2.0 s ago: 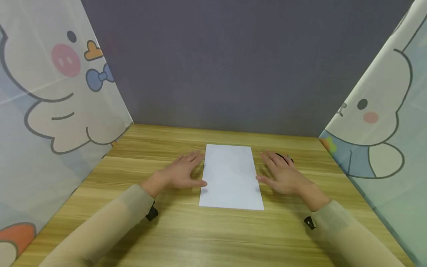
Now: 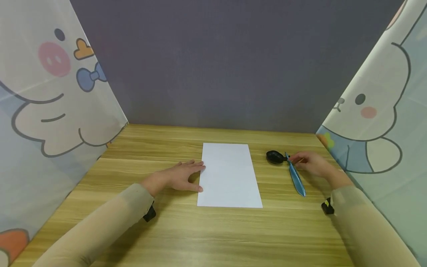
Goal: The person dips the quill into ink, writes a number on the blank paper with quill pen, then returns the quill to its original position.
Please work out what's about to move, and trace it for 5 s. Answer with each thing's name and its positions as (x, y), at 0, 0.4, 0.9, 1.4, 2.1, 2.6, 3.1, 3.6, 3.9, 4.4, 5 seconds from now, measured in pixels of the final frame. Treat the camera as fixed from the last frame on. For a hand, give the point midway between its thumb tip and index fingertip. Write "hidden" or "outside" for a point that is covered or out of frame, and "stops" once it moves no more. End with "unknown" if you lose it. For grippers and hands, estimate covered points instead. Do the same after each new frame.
blue feather quill pen: (295, 176) (294, 176) (295, 176) (304, 158) (309, 137) (308, 134) (304, 133) (296, 135) (293, 136) (291, 136) (279, 130)
right hand: (295, 165) (293, 167) (295, 167) (298, 159) (296, 149) (295, 147) (292, 148) (286, 149) (284, 151) (283, 150) (268, 144)

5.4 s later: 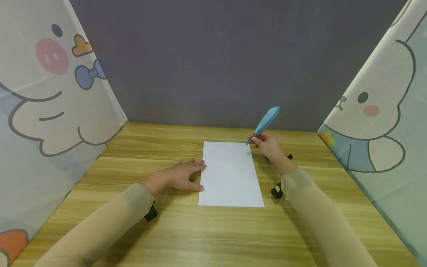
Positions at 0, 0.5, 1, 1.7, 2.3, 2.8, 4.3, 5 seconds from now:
blue feather quill pen: (264, 124) (252, 124) (247, 125) (245, 125) (244, 126) (244, 126) (243, 126) (239, 126)
right hand: (253, 138) (242, 136) (238, 137) (237, 136) (236, 137) (236, 137) (237, 138) (232, 140)

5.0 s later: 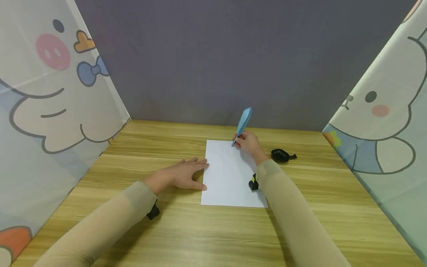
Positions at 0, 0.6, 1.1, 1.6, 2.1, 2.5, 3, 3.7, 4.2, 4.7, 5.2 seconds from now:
blue feather quill pen: (242, 125) (238, 127) (235, 128) (232, 128) (229, 129) (227, 130) (225, 131) (222, 133) (221, 134) (219, 136) (218, 137)
right hand: (235, 139) (231, 140) (229, 141) (226, 142) (222, 143) (221, 145) (219, 146) (216, 149) (215, 151) (213, 153) (213, 155)

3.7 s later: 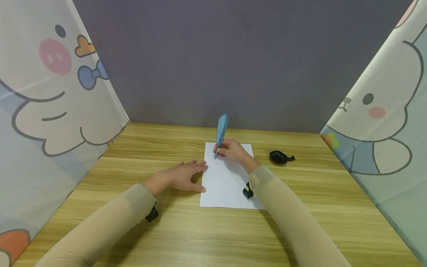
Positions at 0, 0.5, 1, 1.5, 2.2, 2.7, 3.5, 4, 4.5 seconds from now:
blue feather quill pen: (221, 135) (219, 136) (218, 138) (217, 139) (215, 143) (214, 146) (214, 150) (214, 153) (216, 156)
right hand: (215, 151) (214, 153) (212, 155) (211, 157) (211, 161) (210, 164) (211, 169) (211, 173) (213, 176)

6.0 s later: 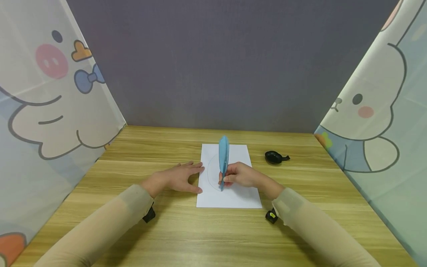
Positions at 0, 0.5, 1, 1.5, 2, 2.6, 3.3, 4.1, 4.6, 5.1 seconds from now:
blue feather quill pen: (223, 162) (228, 163) (233, 163) (238, 162) (243, 160) (249, 157) (252, 153) (253, 149) (253, 146) (251, 143)
right hand: (221, 183) (226, 184) (231, 184) (237, 183) (242, 181) (248, 177) (250, 173) (251, 167) (251, 164) (249, 160)

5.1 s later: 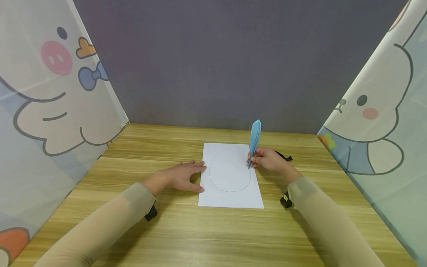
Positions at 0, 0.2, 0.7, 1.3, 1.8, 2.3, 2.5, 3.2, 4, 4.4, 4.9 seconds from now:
blue feather quill pen: (254, 143) (253, 142) (250, 141) (247, 138) (244, 138) (241, 137) (240, 137) (234, 137) (228, 137) (225, 137) (223, 137)
right hand: (251, 160) (250, 159) (248, 156) (243, 155) (240, 154) (238, 154) (236, 154) (230, 154) (224, 154) (222, 154) (219, 154)

